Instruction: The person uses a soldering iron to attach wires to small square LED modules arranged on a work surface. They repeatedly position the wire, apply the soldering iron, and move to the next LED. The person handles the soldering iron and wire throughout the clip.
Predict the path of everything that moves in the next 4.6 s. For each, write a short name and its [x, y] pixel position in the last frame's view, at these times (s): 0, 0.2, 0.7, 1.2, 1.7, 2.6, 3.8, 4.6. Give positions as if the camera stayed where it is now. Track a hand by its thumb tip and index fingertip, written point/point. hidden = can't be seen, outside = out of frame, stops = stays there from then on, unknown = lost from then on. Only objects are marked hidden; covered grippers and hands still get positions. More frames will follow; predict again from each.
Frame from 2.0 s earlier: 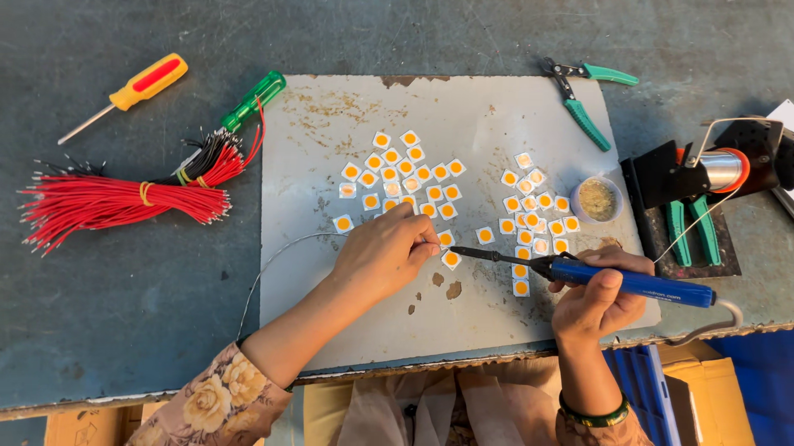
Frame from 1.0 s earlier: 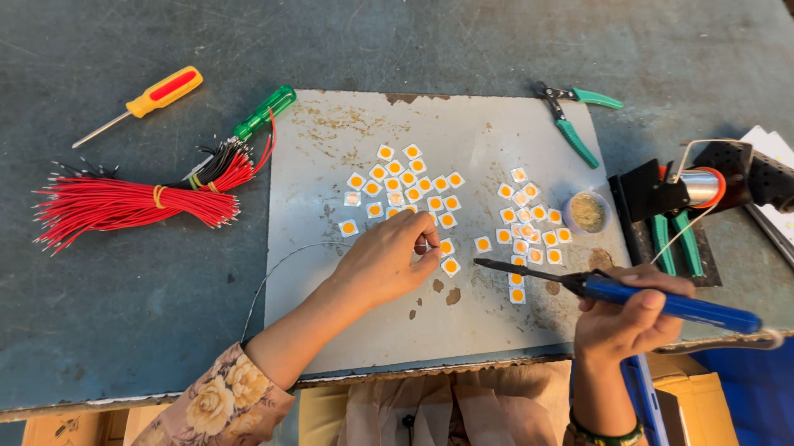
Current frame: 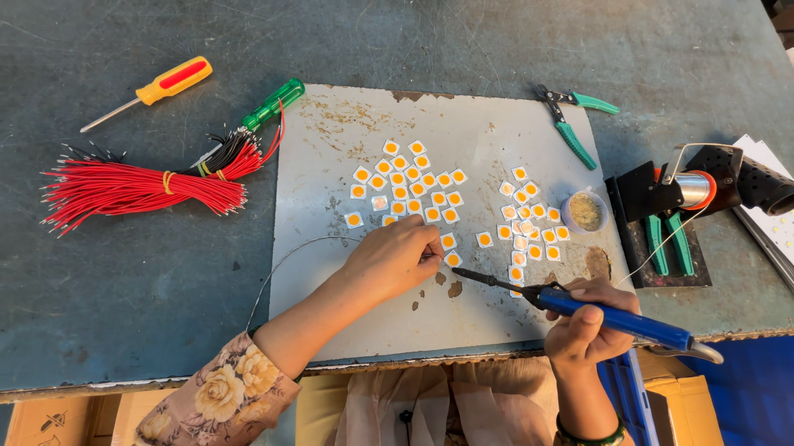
blue soldering iron: [577, 308] [566, 296] [629, 279] [625, 269] [620, 273] [576, 288] [566, 290] [579, 317]
thin silver solder wire: [310, 242] [310, 241] [307, 250] [327, 248] [308, 248] [304, 237] stops
square white and yellow LED module: [453, 260] [453, 260] [453, 260] [491, 260] [502, 257] stops
square white and yellow LED module: [448, 242] [448, 242] [448, 242] [445, 241] [441, 240] [447, 268] stops
left hand: [434, 260]/[431, 258] [433, 261]/[430, 257] [432, 256]/[429, 251] [465, 275]/[461, 270] [428, 234]/[424, 230] [424, 252]/[421, 249] [430, 264]/[426, 260] [428, 273]/[420, 267]
right hand: [590, 317]/[587, 291] [572, 294]/[574, 280] [683, 286]/[648, 282] [675, 283]/[638, 276] [668, 292]/[634, 282] [604, 299]/[593, 281] [582, 295]/[580, 278] [607, 330]/[601, 305]

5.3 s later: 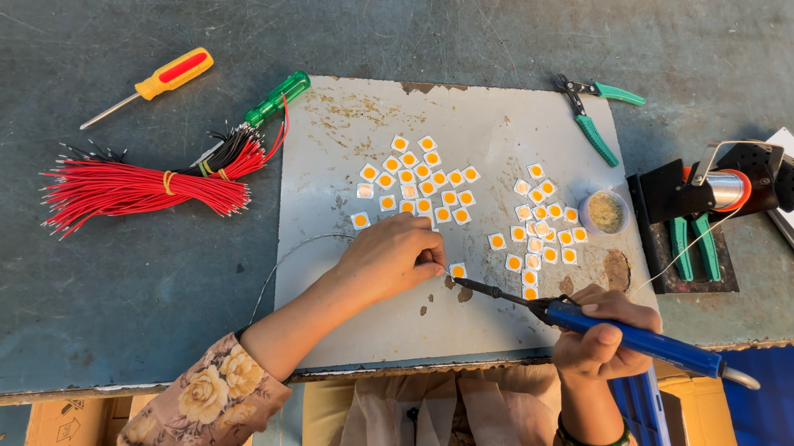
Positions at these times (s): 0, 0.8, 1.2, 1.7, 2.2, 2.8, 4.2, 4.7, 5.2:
blue soldering iron: [586, 322] [586, 289] [638, 315] [683, 336] [678, 328] [622, 275] [631, 279] [609, 273] [608, 266]
thin silver solder wire: [313, 239] [313, 236] [310, 237] [327, 251] [312, 223] [317, 213] hidden [308, 318] [234, 253]
green-handled screwdriver: [266, 109] [266, 109] [266, 109] [266, 109] [266, 109] [266, 109] [235, 108] [254, 100] [254, 100]
square white and yellow LED module: [458, 271] [458, 271] [458, 271] [488, 271] [516, 269] stops
left hand: [436, 271]/[432, 267] [438, 269]/[432, 263] [441, 262]/[434, 254] [461, 286]/[458, 278] [424, 177]/[420, 179] [450, 214]/[451, 207] [323, 62]/[311, 57] [403, 184]/[401, 177] [364, 220]/[362, 213]
right hand: [608, 335]/[604, 309] [600, 278]/[594, 268] [677, 328]/[653, 304] [738, 356]/[698, 334] [739, 350]/[694, 336] [662, 298]/[636, 281] [682, 302]/[645, 288] [668, 286]/[627, 273] [663, 278]/[621, 269]

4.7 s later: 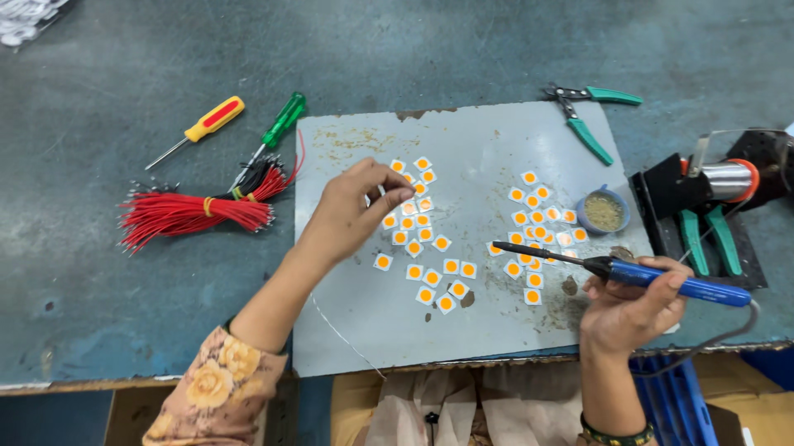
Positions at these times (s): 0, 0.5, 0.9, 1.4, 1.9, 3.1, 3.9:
blue soldering iron: [625, 273] [625, 266] [615, 268] [610, 270] [611, 283] [630, 296] [618, 322]
thin silver solder wire: [326, 321] [262, 264] [297, 271] [337, 280] [335, 283] [334, 284] [342, 289]
left hand: [407, 196]/[406, 190] [374, 231]/[373, 225] [435, 248]/[443, 241] [449, 262]/[440, 255] [452, 268]/[440, 259] [452, 268]/[450, 260] [464, 281]/[455, 270]
right hand: [685, 282]/[646, 272] [682, 275]/[641, 269] [672, 272]/[641, 267] [650, 272]/[628, 262] [645, 284]/[627, 272] [664, 297]/[653, 283] [646, 330]/[640, 309]

